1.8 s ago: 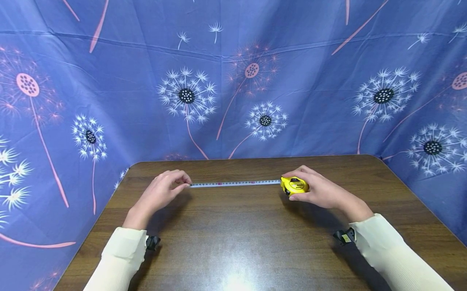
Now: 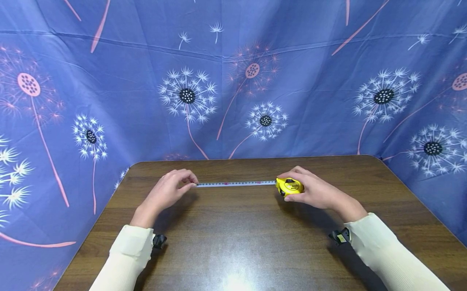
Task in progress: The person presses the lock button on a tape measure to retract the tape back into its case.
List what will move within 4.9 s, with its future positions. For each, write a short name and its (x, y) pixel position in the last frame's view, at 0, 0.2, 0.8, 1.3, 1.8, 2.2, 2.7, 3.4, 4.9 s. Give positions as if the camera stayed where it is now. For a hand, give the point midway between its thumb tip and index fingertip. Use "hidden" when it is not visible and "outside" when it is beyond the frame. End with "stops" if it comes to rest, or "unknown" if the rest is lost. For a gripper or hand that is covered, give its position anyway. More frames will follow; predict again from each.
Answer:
yellow tape measure: (290, 187) (289, 187) (287, 187) (287, 187) (286, 187) (285, 187) (284, 187) (282, 187) (278, 189)
left hand: (199, 186) (199, 186) (202, 186) (205, 186) (206, 186) (208, 187) (211, 187) (214, 186) (220, 186)
right hand: (286, 190) (285, 189) (284, 190) (283, 190) (282, 190) (281, 190) (280, 191) (279, 190) (274, 192)

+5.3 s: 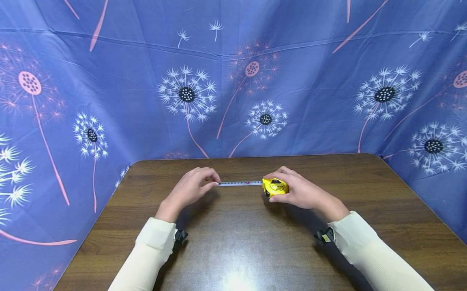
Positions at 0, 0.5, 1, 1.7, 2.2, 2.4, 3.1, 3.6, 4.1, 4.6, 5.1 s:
left hand: (222, 185) (224, 185) (225, 185) (227, 185) (229, 186) (230, 186) (231, 186) (235, 186) (239, 186) (243, 187) (247, 187)

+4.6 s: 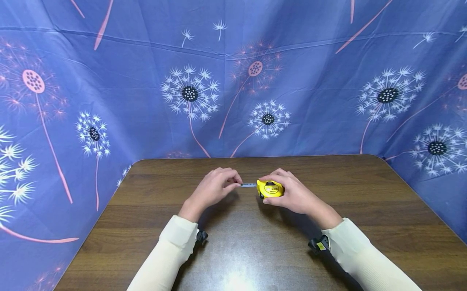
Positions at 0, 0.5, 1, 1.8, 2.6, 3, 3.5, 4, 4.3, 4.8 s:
yellow tape measure: (270, 189) (270, 189) (269, 189) (269, 190) (268, 191) (270, 191) (271, 191) (274, 191) (281, 192) (294, 198)
left hand: (245, 186) (249, 187) (253, 187) (255, 187) (256, 187) (255, 188) (253, 188) (246, 188) (238, 189) (226, 191)
right hand: (266, 193) (265, 193) (266, 193) (266, 194) (265, 195) (267, 194) (267, 194) (271, 195) (278, 196) (292, 200)

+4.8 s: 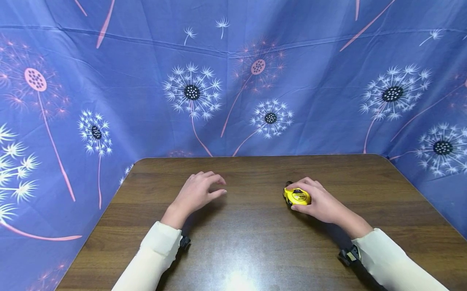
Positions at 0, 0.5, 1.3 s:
left hand: (229, 190) (220, 191) (218, 193)

